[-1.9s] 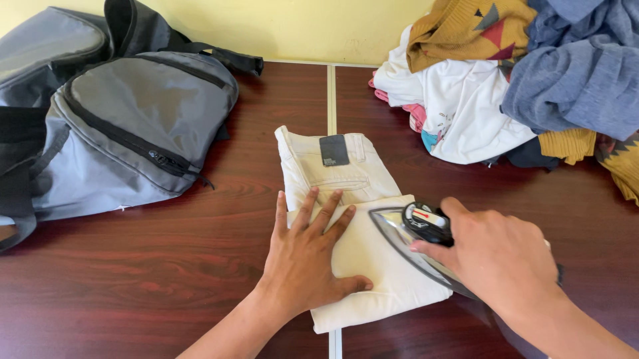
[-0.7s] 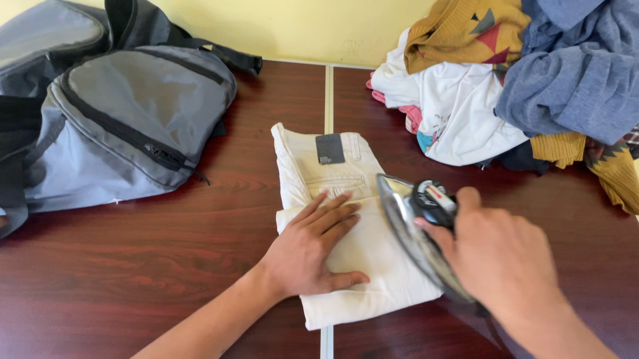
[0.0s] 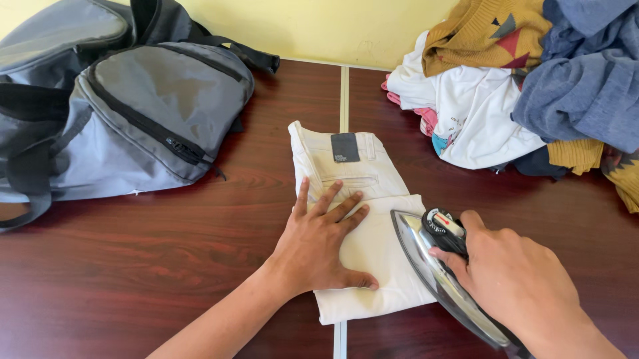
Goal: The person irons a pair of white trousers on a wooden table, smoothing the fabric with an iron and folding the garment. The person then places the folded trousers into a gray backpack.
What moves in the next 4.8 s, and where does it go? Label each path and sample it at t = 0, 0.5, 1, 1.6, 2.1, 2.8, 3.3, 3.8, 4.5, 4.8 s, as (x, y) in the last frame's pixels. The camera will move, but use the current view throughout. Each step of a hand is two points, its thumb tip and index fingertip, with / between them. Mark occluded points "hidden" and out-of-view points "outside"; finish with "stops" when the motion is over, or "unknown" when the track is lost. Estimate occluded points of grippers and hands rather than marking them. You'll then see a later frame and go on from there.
black and chrome clothes iron: (461, 279) (470, 280) (448, 246) (437, 247) (437, 269) (426, 273) (417, 271) (444, 240) (488, 222) (488, 222)
white trousers: (361, 225) (361, 225) (361, 225) (361, 225) (361, 225) (361, 225) (361, 225) (361, 225) (377, 223) (362, 212)
left hand: (377, 290)/(361, 205) (373, 292)/(363, 201) (369, 290)/(360, 201) (349, 232)/(358, 203) (340, 247)/(354, 223) (332, 293)/(332, 239) (340, 309)/(326, 215) (309, 296)/(322, 212) (323, 254)/(335, 223) (300, 204)/(295, 216)
right hand: (435, 248)/(472, 234) (444, 239)/(486, 234) (426, 220)/(462, 204) (409, 243)/(434, 205) (424, 287)/(425, 232) (406, 296)/(411, 247) (391, 285)/(402, 236) (418, 226)/(455, 199) (468, 210)/(484, 165) (470, 232)/(416, 191)

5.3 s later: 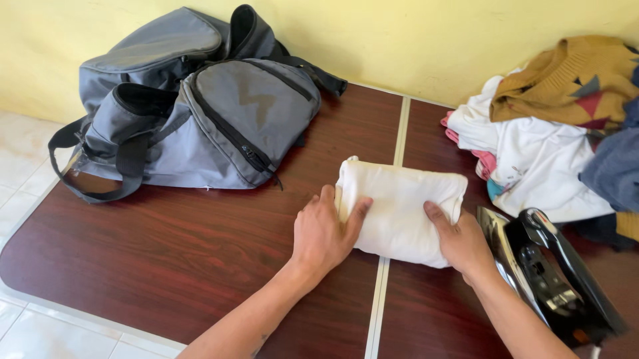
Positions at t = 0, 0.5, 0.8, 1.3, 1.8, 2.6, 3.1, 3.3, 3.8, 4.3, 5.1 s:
white trousers: (399, 212) (391, 225) (387, 214) (314, 178) (305, 147) (348, 197) (431, 184) (428, 166) (237, 100) (279, 140) (222, 125)
gray backpack with black straps: (195, 108) (195, 108) (195, 108) (195, 108) (190, 108) (233, 136) (270, 145) (258, 138) (243, 186) (248, 168) (253, 146)
left hand: (368, 204)/(338, 200) (349, 207)/(328, 199) (341, 211)/(325, 201) (268, 183)/(251, 113) (223, 146)/(191, 112) (227, 110)/(193, 81) (132, 95)/(124, 86) (96, 75)/(83, 71) (205, 118)/(200, 115) (137, 112)/(141, 78) (120, 91)/(113, 63)
right hand: (431, 207)/(426, 213) (423, 230)/(433, 227) (411, 216)/(416, 197) (320, 197)/(303, 149) (304, 144)/(278, 103) (349, 193)/(315, 165) (448, 166)/(401, 142) (435, 153)/(393, 108) (252, 93)/(242, 57) (281, 133)/(267, 114) (228, 136)/(197, 113)

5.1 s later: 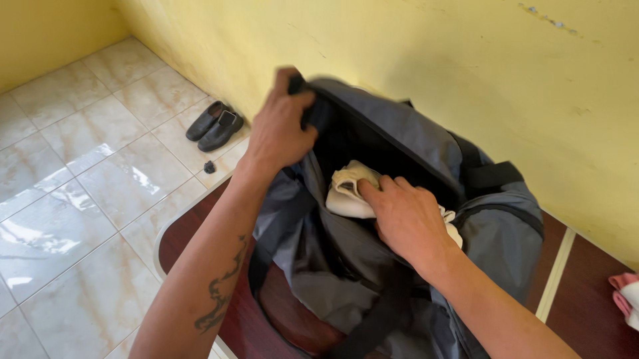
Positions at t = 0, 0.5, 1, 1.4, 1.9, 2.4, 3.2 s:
white trousers: (379, 201) (354, 158) (352, 152) (348, 150) (349, 141) (345, 152) (349, 140)
gray backpack with black straps: (391, 224) (382, 220) (378, 214) (376, 216) (371, 210) stops
left hand: (305, 135)/(311, 107) (300, 131)/(311, 104) (294, 128)/(306, 99) (296, 130)/(305, 96) (302, 123)/(307, 90) (323, 129)/(314, 103) (313, 138)/(321, 110)
right hand: (382, 217)/(366, 185) (350, 160)/(344, 135) (327, 151)/(322, 134) (321, 171)/(312, 132) (320, 169)/(319, 125) (350, 200)/(345, 158) (333, 172)/(334, 131)

